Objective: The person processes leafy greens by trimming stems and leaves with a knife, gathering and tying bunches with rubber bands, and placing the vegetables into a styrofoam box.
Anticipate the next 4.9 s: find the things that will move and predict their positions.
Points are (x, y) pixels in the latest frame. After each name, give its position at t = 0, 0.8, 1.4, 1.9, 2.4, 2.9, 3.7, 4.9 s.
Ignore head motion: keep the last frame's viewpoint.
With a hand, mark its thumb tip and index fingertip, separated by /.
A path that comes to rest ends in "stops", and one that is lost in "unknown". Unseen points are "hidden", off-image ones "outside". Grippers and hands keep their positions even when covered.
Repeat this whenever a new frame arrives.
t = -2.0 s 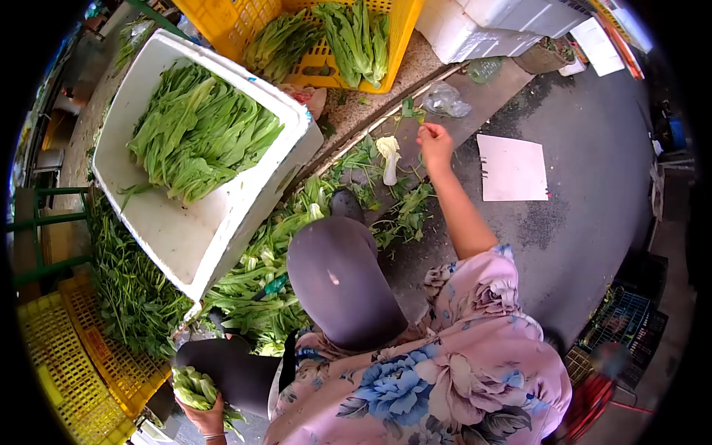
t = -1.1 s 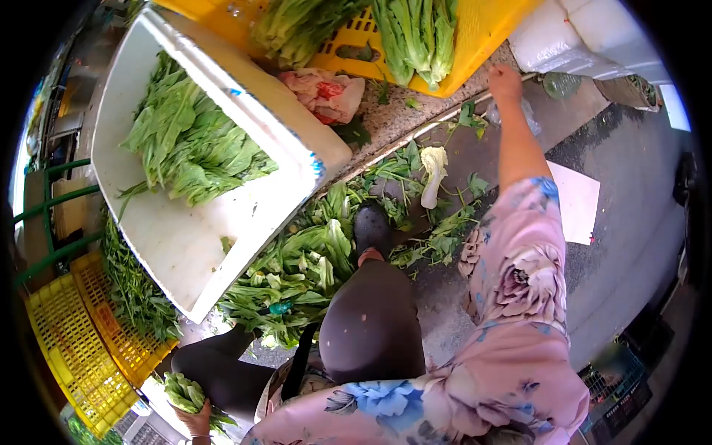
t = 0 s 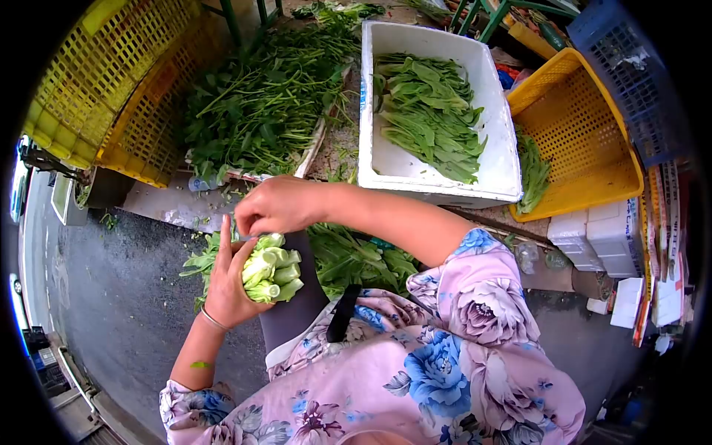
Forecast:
bunch of long green lettuce: (258, 270) (254, 260) (258, 258) (262, 255) (273, 252) (277, 255) (284, 256) (294, 264)
thin rubber band: hidden hidden (236, 190) (279, 225) (266, 277) (282, 281) (307, 288) hidden
left hand: (272, 296)/(252, 237) (269, 289)/(255, 231) (271, 288)/(253, 225) (278, 280)/(241, 210) (286, 266)/(254, 211) (315, 276)/(270, 226) (266, 239)/(271, 222) (301, 306)/(288, 226)
right hand: (258, 234)/(251, 229) (253, 225)/(249, 223) (221, 142)/(235, 152) (327, 213)/(315, 272) (279, 328)/(274, 318) (203, 225)/(225, 211) (328, 311)/(317, 314) (326, 236)/(317, 227)

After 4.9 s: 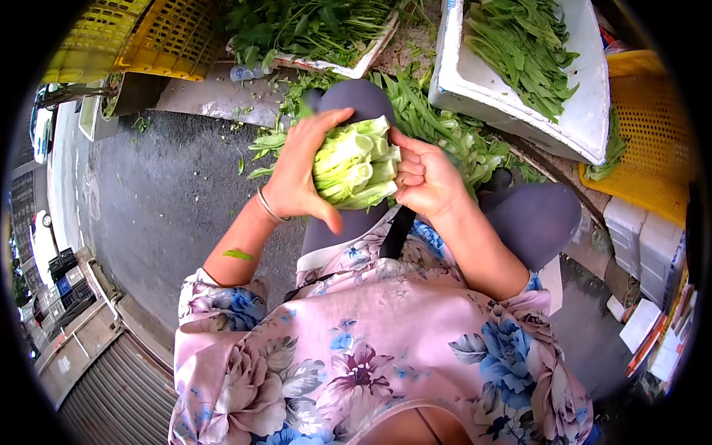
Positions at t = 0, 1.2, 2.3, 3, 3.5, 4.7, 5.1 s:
bunch of long green lettuce: (352, 164) (290, 143) (285, 131) (260, 83) (329, 123) (325, 128) (331, 125)
thin rubber band: hidden (310, 141) (291, 101) hidden hidden hidden hidden
slim green lettuce stalk: hidden hidden hidden outside (348, 146) (337, 151) (313, 129)
left hand: (354, 221)/(351, 114) (293, 167)/(298, 94) (264, 132)/(296, 95) (150, 83)/(212, 26) (297, 134)/(290, 116) (277, 138)/(271, 143) (287, 134)/(272, 143)
right hand: (396, 135)/(387, 122) (349, 95)/(336, 94) (332, 128)/(345, 118) unknown

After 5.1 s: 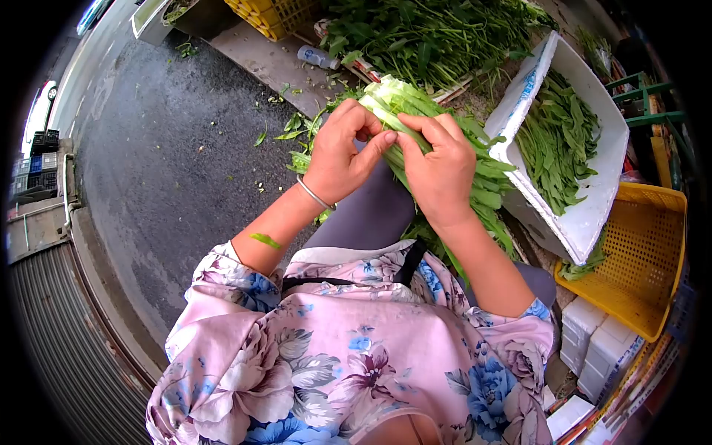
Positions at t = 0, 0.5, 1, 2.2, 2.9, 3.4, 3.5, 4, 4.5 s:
bunch of long green lettuce: (434, 150) (425, 150) (436, 158) (408, 133) (499, 144) (529, 162) (500, 180) (529, 170) (565, 186)
left hand: (392, 135)/(374, 135) (382, 100)/(347, 65) (401, 116)/(391, 83) (400, 111)/(381, 91) (509, 159)/(503, 112) (536, 193)/(522, 123) (544, 151)/(520, 124) (494, 78)/(496, 105) (540, 158)/(536, 145)
right hand: (401, 140)/(403, 125) (399, 142)/(410, 105) (400, 139)/(403, 119) (401, 170)/(441, 114) (560, 180)/(563, 148) (560, 147)/(547, 128) (573, 154)/(548, 135) (586, 184)/(568, 165) (613, 223)/(603, 200)

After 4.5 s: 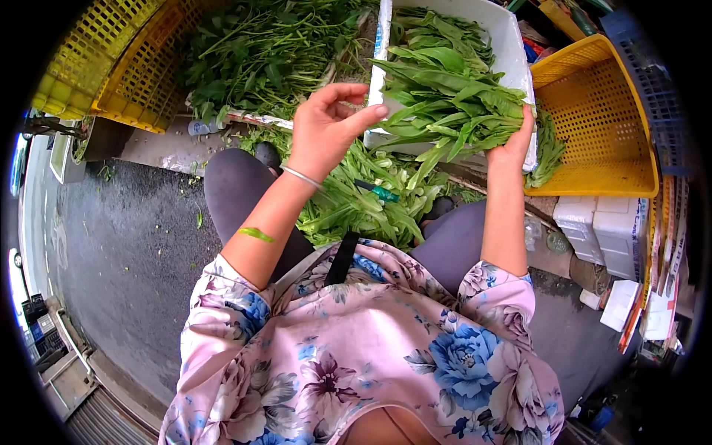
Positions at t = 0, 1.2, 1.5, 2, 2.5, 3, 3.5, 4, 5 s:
bunch of long green lettuce: (456, 106) (458, 121) (461, 119) (467, 119) (458, 116) (509, 117) (563, 155) (535, 137) (550, 144)
left hand: (375, 104)/(367, 95) (434, 169)/(429, 169) (432, 170)/(435, 166) (420, 182)/(421, 174) (440, 158)/(440, 153) (415, 167)/(419, 154) (349, 226)/(348, 210) (349, 238)/(347, 222) (288, 124)/(289, 93)
right hand: (529, 107)/(507, 93) (537, 121)/(521, 111) (543, 126)/(526, 110) (551, 131)/(535, 111) (540, 125)/(529, 115) (595, 182)/(580, 155) (572, 164)/(599, 178) (524, 153)/(529, 134) (381, 198)/(378, 187)

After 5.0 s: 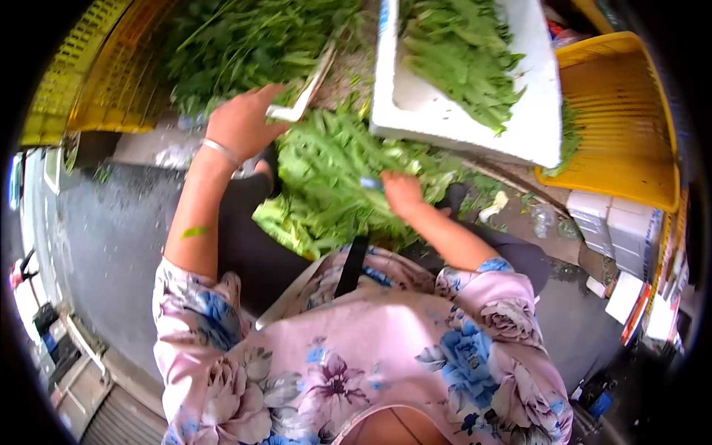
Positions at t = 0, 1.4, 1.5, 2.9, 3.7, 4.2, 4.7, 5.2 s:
small knife with green handle: (376, 184) (543, 42) (554, 41) (358, 170) hidden hidden hidden hidden
broad-leafed head of lettuce: hidden (504, 38) (511, 42) (346, 174) (349, 181) (352, 192) (331, 172) (342, 190)
left hand: (281, 125)/(280, 86) (337, 104)/(335, 82) (338, 103)/(335, 82) (346, 196)/(335, 162) (359, 190)/(353, 162) (356, 170)/(357, 170) (323, 164)/(323, 143) (353, 189)/(372, 166)
right hand: (392, 192)/(388, 179) (532, 36)/(525, 33) (544, 39)/(536, 35) (361, 175)/(361, 175) (398, 167)/(393, 171) (399, 174)/(407, 171) (382, 189)/(407, 172) (376, 165)/(388, 128)

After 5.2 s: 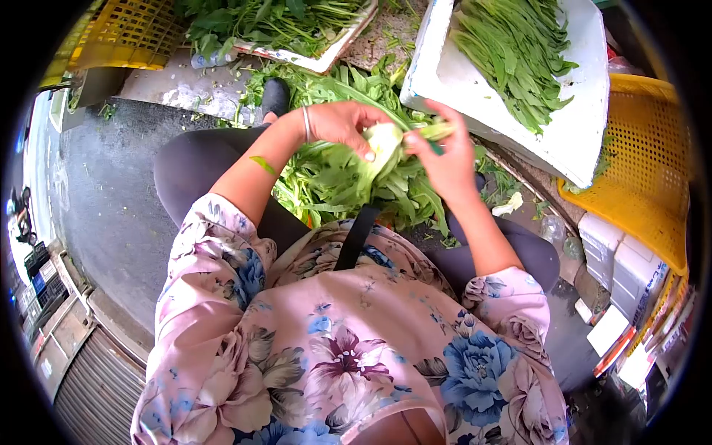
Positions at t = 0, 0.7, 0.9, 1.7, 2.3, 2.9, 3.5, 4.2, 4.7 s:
small knife with green handle: hidden (485, 174) (498, 123) (442, 114) (448, 125) (468, 141) (447, 145) (435, 153) (392, 123)
broad-leafed head of lettuce: (362, 158) (346, 100) (365, 131) (366, 147) (367, 158) (346, 99) (361, 73) (370, 71) (371, 104)
left hand: (375, 161)/(400, 138) (291, 54)/(307, 55) (357, 65)/(355, 56) (400, 150)/(411, 121) (406, 151)/(409, 130) (291, 43)/(307, 50) (285, 46)/(309, 43) (304, 52)/(318, 47) (329, 48)/(341, 57)
right hand: (407, 139)/(428, 101) (473, 182)/(471, 147) (475, 124)/(469, 111) (464, 134)/(447, 100) (425, 129)/(426, 102) (447, 142)/(446, 129) (465, 127)/(432, 110) (413, 161)/(473, 97) (416, 141)/(411, 110)

